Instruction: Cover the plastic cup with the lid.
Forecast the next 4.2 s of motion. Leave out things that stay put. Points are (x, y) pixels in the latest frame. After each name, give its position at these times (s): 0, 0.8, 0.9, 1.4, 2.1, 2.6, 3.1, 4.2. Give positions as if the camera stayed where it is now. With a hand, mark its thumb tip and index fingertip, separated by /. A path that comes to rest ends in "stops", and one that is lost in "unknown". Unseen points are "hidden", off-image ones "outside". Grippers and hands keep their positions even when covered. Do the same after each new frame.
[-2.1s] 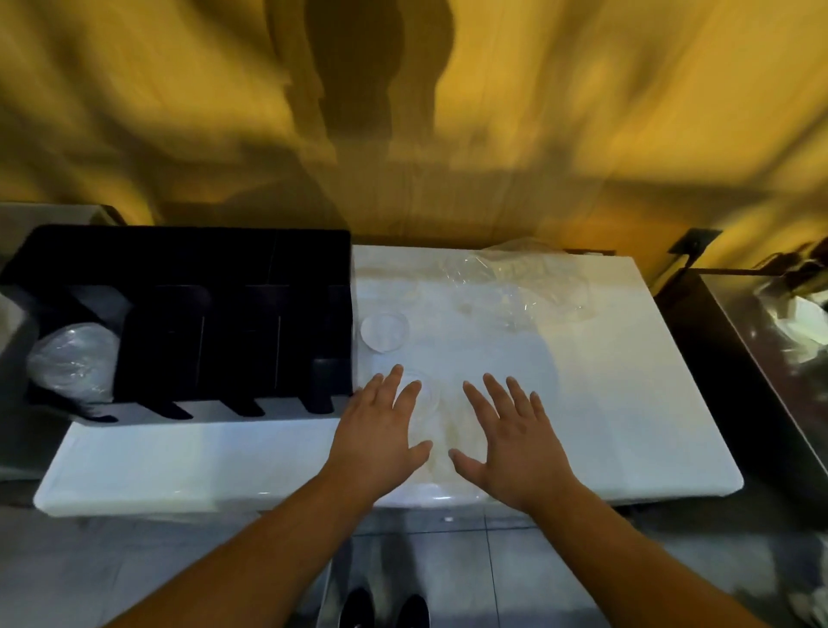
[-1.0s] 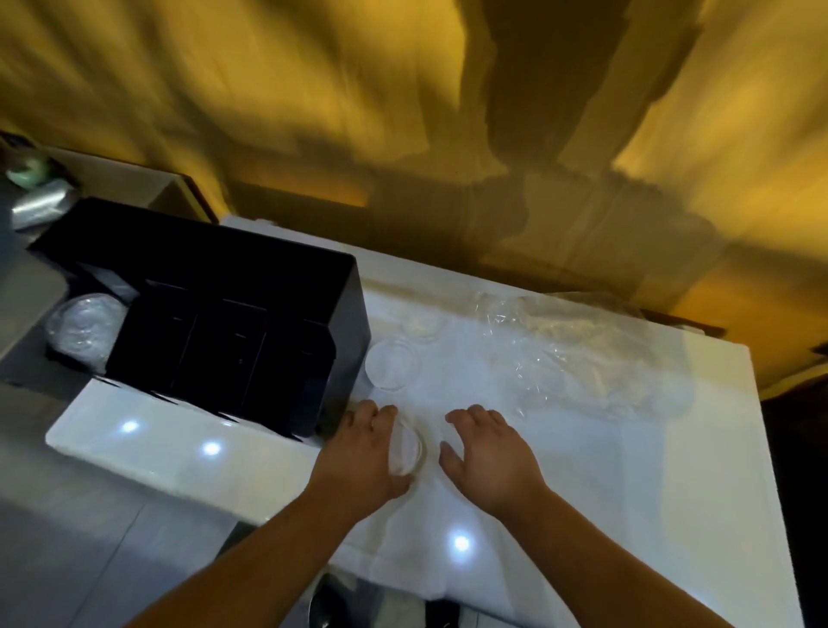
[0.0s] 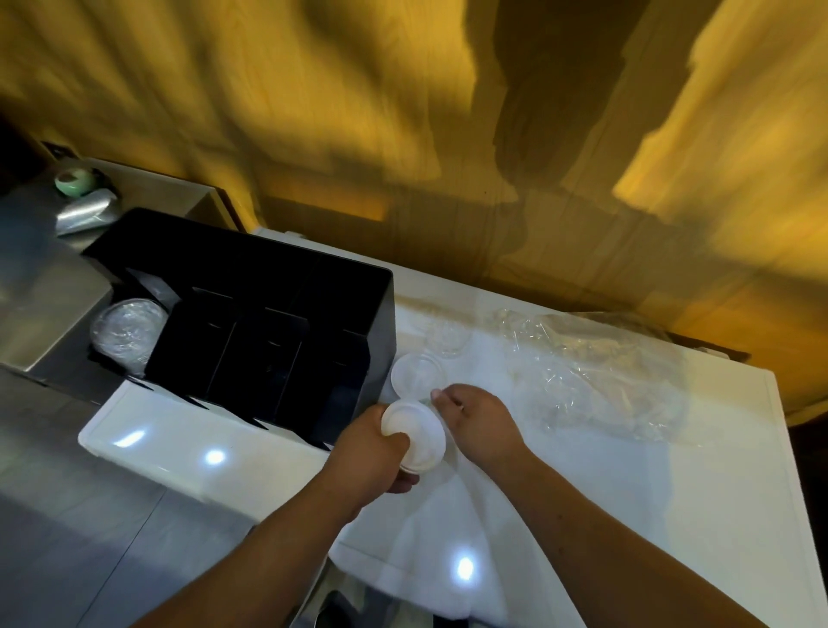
white plastic lid: (418, 375) (431, 396) (455, 390) (428, 409) (420, 409) (423, 409) (416, 409) hidden
clear plastic lid: (446, 337) (446, 337) (446, 337) (446, 337) (446, 340) (445, 342) (466, 346) (436, 395)
left hand: (403, 436)/(401, 416) (400, 428)/(397, 406) (404, 426)/(404, 406) (414, 383)/(431, 396) (410, 409)/(400, 388) (409, 410)/(403, 389) (405, 410)/(398, 388) (421, 372)/(441, 373)
right hand: (433, 392)/(434, 400) (451, 401)/(455, 394) (466, 400)/(470, 393) (436, 438)/(431, 410) (427, 358)/(454, 310) (433, 364)/(454, 314) (452, 355)/(460, 336) (442, 368)/(446, 366)

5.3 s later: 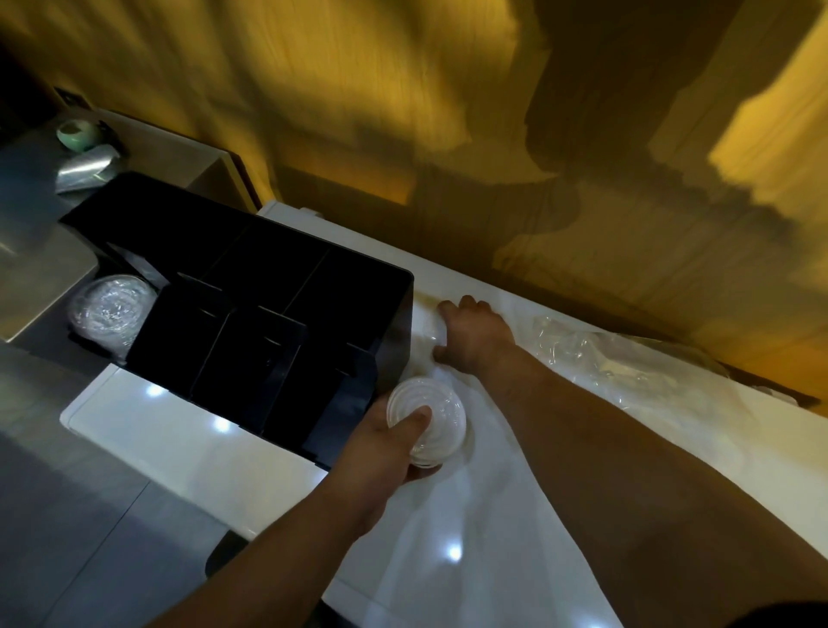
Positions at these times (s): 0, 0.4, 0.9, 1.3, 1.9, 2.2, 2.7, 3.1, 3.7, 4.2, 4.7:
white plastic lid: hidden hidden hidden hidden hidden hidden hidden hidden (130, 344) (52, 284) (113, 290)
clear plastic lid: (442, 329) (494, 367) (470, 460) (479, 464) (432, 478) (303, 507) (141, 517) (157, 448) (35, 375) hidden hidden
left hand: (425, 409)/(419, 388) (427, 420)/(421, 400) (452, 434)/(458, 419) (465, 431)/(465, 421) (362, 407)/(403, 426) (305, 432)/(334, 428) (194, 455)/(215, 432) (194, 424)/(218, 390) (110, 373)/(114, 324) (14, 318)/(16, 264) (73, 328)/(72, 287)
right hand: (434, 352)/(447, 307) (489, 361)/(487, 357) (499, 433)/(499, 417) (470, 426)/(483, 398) (402, 462)/(422, 407) (314, 477)/(344, 419) (199, 476)/(230, 439) (192, 434)/(228, 400) (98, 375)/(110, 340) (71, 329)/(53, 283) (129, 340)/(111, 294)

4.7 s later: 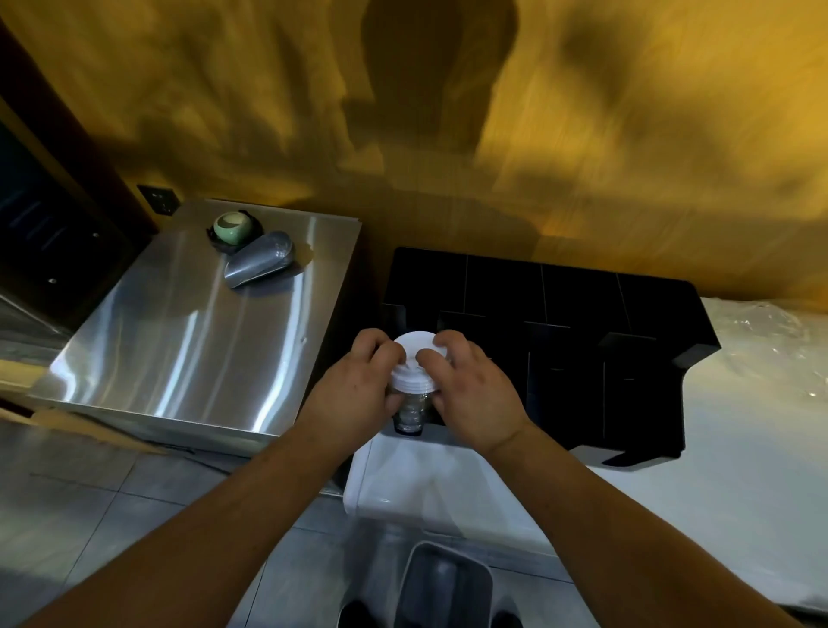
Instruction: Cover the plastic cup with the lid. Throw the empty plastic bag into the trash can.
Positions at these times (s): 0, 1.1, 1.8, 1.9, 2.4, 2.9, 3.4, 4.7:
left hand: (398, 399)/(394, 361) (410, 408)/(392, 368) (415, 412)/(396, 350) (415, 413)/(396, 349) (418, 431)/(391, 342) (438, 471)/(375, 376) (556, 552)/(491, 445) outside
right hand: (439, 398)/(429, 359) (428, 406)/(440, 377) (427, 407)/(436, 358) (428, 406)/(437, 356) (430, 425)/(445, 348) (478, 460)/(498, 371) (567, 524)/(568, 435) outside

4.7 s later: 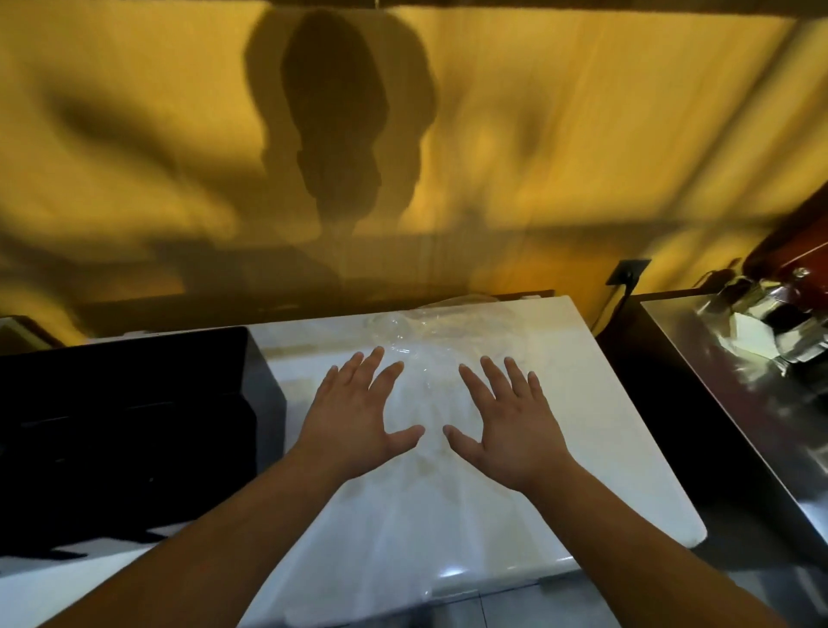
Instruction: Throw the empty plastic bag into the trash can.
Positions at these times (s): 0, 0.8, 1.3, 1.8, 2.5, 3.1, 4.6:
clear plastic bag: (446, 343) (440, 334) (413, 366) (337, 467) (239, 445) (99, 437) (48, 529)
left hand: (425, 421)/(397, 354) (431, 373)/(424, 345) (396, 420)/(394, 408) (243, 520)/(253, 503) (96, 516)/(115, 506) outside outside
right hand: (446, 419)/(464, 361) (468, 372)/(487, 343) (424, 382)/(425, 404) (347, 535)/(354, 486) (295, 467)/(280, 461) (112, 553)/(89, 512) outside

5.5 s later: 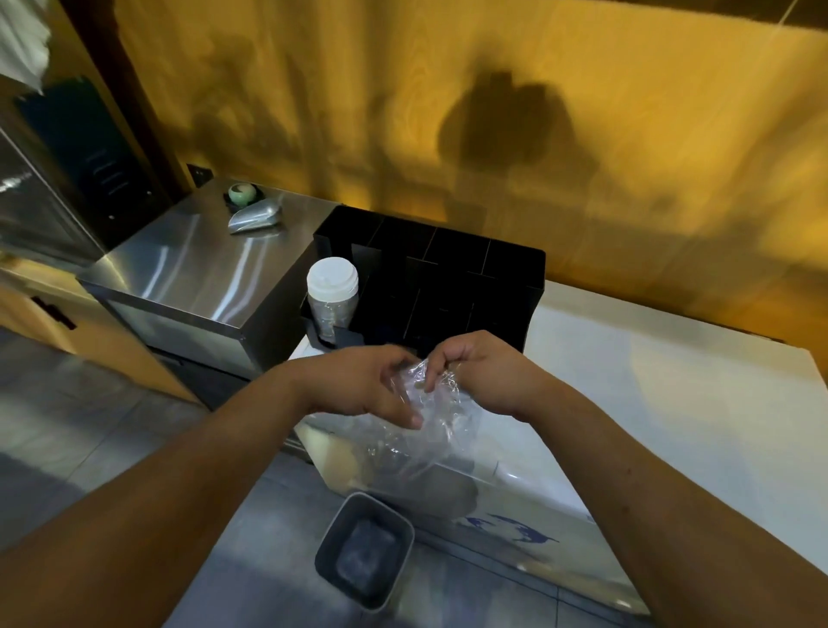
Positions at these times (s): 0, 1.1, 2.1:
clear plastic bag: (417, 425) (367, 510) (367, 527)
left hand: (417, 418)/(417, 383) (346, 516)/(344, 498) (375, 560)/(360, 529)
right hand: (444, 377)/(417, 385) (391, 453)/(380, 407) (394, 453)/(380, 410)

